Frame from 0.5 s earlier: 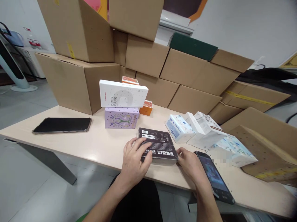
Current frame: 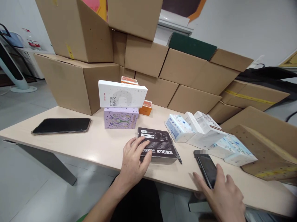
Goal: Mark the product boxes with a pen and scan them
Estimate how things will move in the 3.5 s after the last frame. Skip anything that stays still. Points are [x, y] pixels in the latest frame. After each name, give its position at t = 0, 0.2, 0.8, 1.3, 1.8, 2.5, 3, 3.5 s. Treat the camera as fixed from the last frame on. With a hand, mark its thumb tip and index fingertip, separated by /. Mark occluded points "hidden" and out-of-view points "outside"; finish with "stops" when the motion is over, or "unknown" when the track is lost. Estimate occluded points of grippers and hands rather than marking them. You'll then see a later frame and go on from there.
black handheld scanner: [209, 171] [209, 172] [196, 168] [164, 155] [163, 156] [164, 156] [170, 158] [211, 171]
left hand: [148, 151]/[149, 142] [149, 151]/[149, 142] [147, 157]/[155, 148] [148, 156]/[152, 142] [147, 155]/[154, 142] [147, 154]/[153, 142] [147, 154]/[153, 141] [145, 152]/[147, 138]
right hand: [195, 170]/[217, 164] [200, 172]/[219, 170] [188, 176]/[209, 166] [157, 165]/[177, 152] [157, 165]/[176, 152] [156, 165]/[176, 152] [162, 166]/[185, 154] [202, 173]/[224, 172]

